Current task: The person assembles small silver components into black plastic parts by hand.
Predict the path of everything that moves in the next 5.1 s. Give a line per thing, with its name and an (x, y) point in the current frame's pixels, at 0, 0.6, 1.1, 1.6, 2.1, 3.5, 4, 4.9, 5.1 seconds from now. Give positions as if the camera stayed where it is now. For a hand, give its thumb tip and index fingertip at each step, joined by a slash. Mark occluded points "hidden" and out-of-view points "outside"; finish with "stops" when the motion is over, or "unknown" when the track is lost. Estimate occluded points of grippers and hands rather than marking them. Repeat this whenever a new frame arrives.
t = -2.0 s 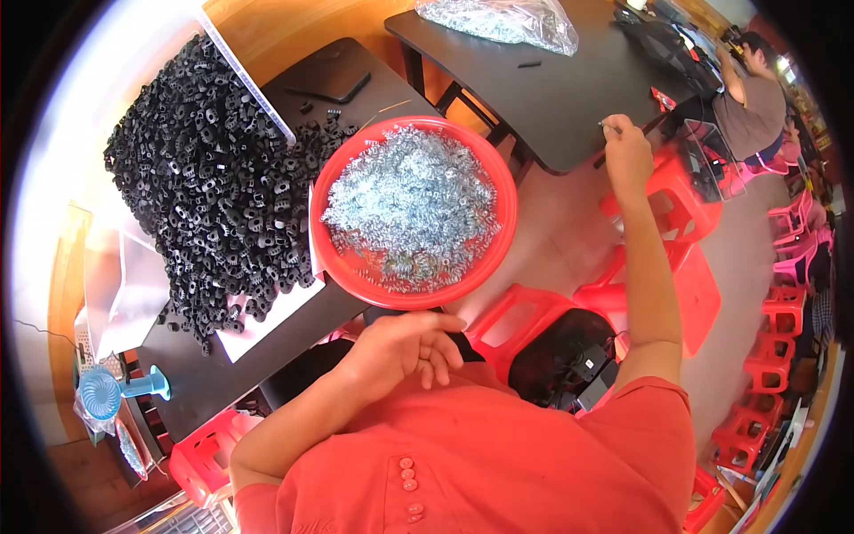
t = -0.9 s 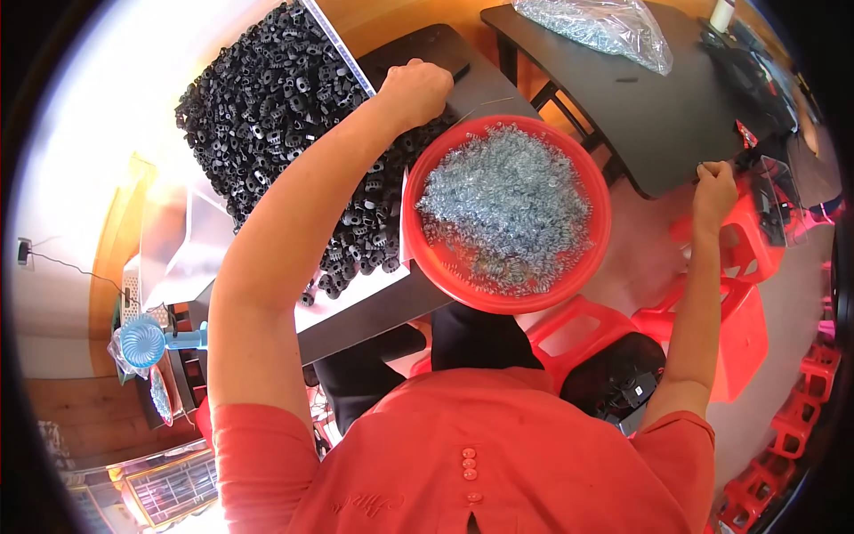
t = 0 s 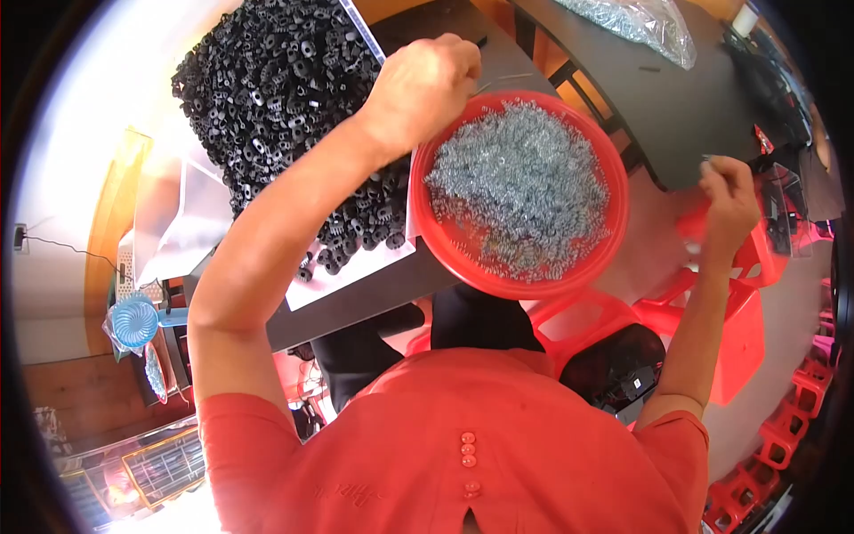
small black plastic clip part: hidden hidden hidden hidden hidden (326, 275) (329, 313) (326, 343) (331, 344)
tiny silver metal spring: (705, 158) hidden hidden (320, 338) (362, 273) (348, 263) (321, 316) hidden hidden
left hand: (464, 82)/(463, 74) (475, 209)/(475, 204) (392, 347)/(392, 343) (315, 344)/(323, 350) (274, 293)/(267, 294) (322, 282)/(326, 274) (325, 319)/(333, 311) (323, 347)/(328, 345) (328, 348)/(333, 347)
right hand: (706, 167)/(707, 164) (545, 228)/(543, 224) (397, 342)/(372, 338) (331, 345)/(326, 339) (371, 276)/(363, 271) (355, 264)/(352, 252) (330, 314)/(321, 310) (336, 230)/(324, 229) (335, 227)/(322, 226)

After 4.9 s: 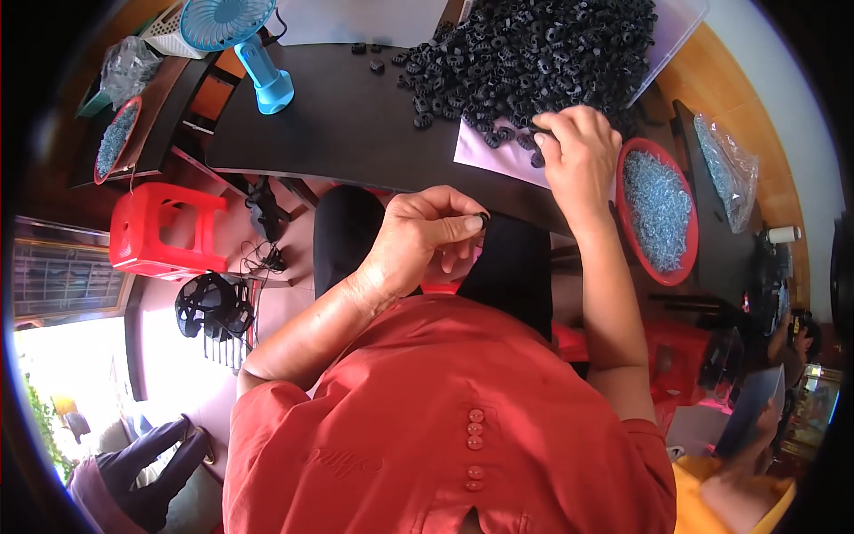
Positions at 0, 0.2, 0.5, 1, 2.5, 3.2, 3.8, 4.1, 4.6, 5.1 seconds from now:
small black plastic clip part: (484, 218) (490, 222) (491, 223) (492, 224) (487, 239) (452, 196) (380, 102) (421, 76) (436, 94) (460, 117)
left hand: (477, 218)/(480, 221) (483, 224)/(485, 226) (485, 219)/(487, 222) (484, 222)/(486, 224) (481, 241)/(485, 239) (442, 194)/(450, 198) (371, 103)/(384, 103) (407, 75)/(417, 77) (422, 92)/(434, 96) (444, 115)/(455, 117)
right hand: (540, 140)/(539, 130) (530, 137)/(529, 126) (542, 122)/(541, 113) (535, 114)/(534, 106) (413, 76)/(413, 74) (409, 77)/(412, 78) (428, 91)/(423, 88) (414, 145)/(408, 141) (432, 155)/(427, 152) (438, 179)/(443, 167)

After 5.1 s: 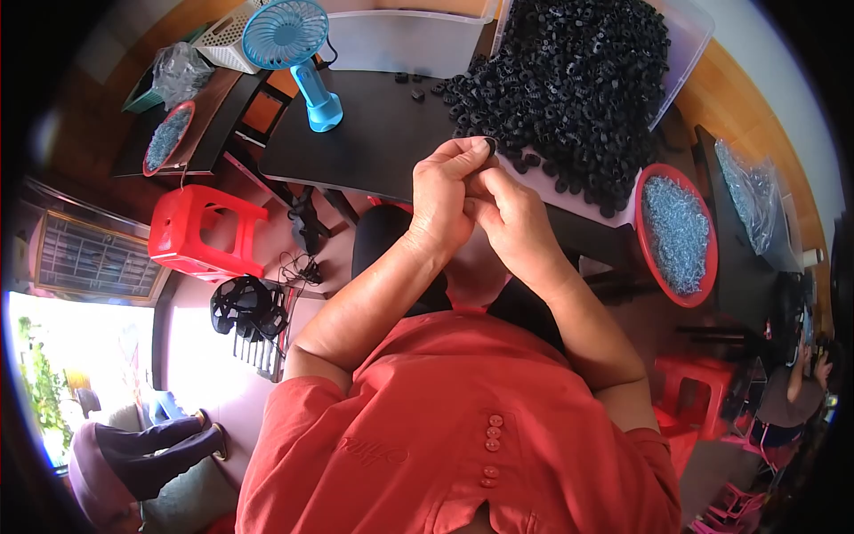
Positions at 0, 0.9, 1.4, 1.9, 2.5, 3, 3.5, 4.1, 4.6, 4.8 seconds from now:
small black plastic clip part: (490, 144) (511, 159) (515, 164) stops
left hand: (476, 142)/(486, 145) (505, 162)/(507, 156) (511, 167)/(512, 161) (512, 168)/(513, 164) (513, 168)/(512, 169) (513, 169)/(513, 172) (512, 168)/(514, 167) stops
right hand: (470, 200)/(474, 190) (528, 152)/(523, 152) (528, 158)/(525, 158) (527, 161)/(525, 160) (528, 161)/(523, 162) (530, 160)/(524, 163) (525, 161)/(526, 162) (529, 159)/(523, 160) (526, 160)/(523, 162) (533, 157)/(526, 162)

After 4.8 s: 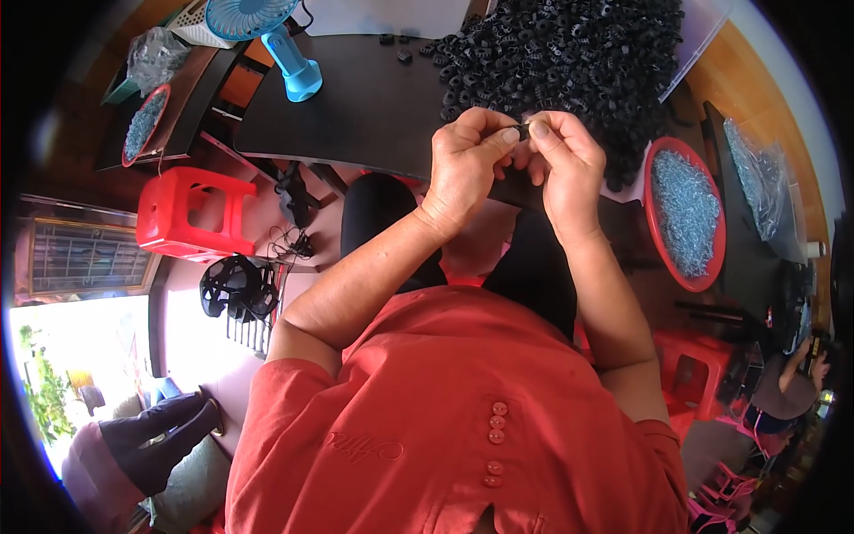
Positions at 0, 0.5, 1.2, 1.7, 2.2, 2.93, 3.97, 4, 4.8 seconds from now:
small black plastic clip part: (520, 131) (517, 131) (515, 131) (498, 129) (496, 128) (505, 134) (511, 131) (511, 131) (451, 14)
left hand: (514, 131)/(515, 131) (513, 130)/(514, 131) (509, 131)/(512, 130) (493, 130)/(497, 124) (493, 128)/(497, 125) (500, 138)/(506, 133) (511, 138)/(509, 126) (510, 138)/(507, 122) (480, 83)/(482, 47)
right hand: (534, 122)/(526, 127) (528, 124)/(528, 128) (526, 123)/(527, 127) (513, 121)/(516, 122) (512, 121)/(515, 122) (521, 125)/(522, 125) (529, 131)/(531, 128) (528, 131)/(530, 128) (543, 129)/(541, 125)

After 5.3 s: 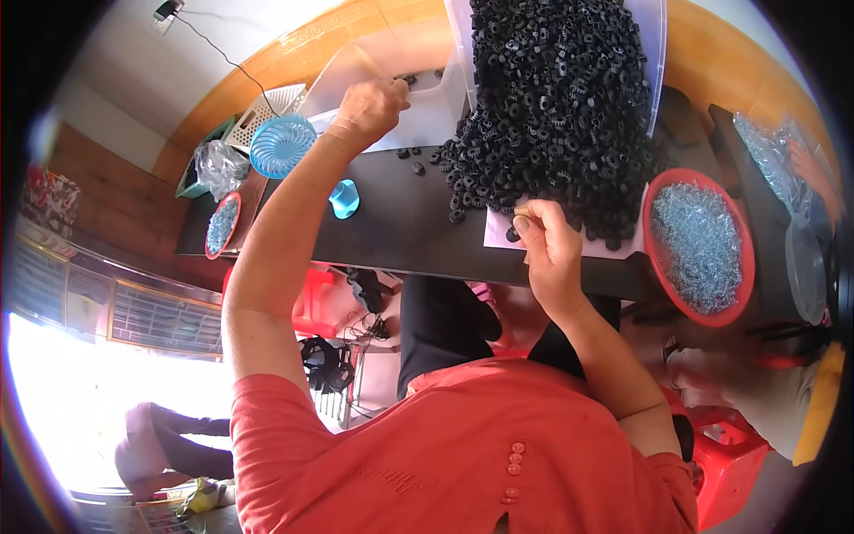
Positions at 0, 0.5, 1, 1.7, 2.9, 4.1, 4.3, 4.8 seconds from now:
left hand: (404, 102)/(394, 100) (399, 101)/(385, 93) (391, 106)/(397, 92) (486, 222)/(489, 201) (477, 209)/(482, 203) (487, 222)/(491, 211) stops
right hand: (521, 221)/(523, 215) (517, 224)/(519, 218) (509, 221)/(511, 220) (514, 206)/(521, 208) (502, 211)/(508, 209) (507, 215)/(517, 215) stops

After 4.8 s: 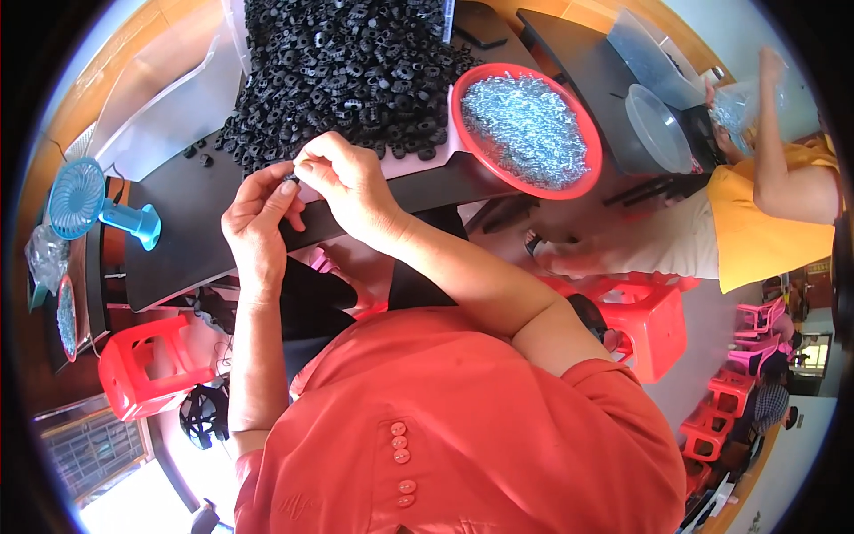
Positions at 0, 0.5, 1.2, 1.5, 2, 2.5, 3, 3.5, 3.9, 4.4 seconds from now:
small black plastic clip part: (291, 179) (305, 172) (318, 163) (313, 162) (310, 164) stops
left hand: (288, 183)/(289, 169) (300, 181)/(300, 171) (313, 176)/(312, 170) (311, 175)/(310, 170) (309, 176)/(308, 169) stops
right hand: (301, 167)/(308, 164) (316, 161)/(314, 158) (326, 156)/(322, 154) (319, 154)/(317, 153) (321, 157)/(318, 154) (313, 163)/(315, 165) stops

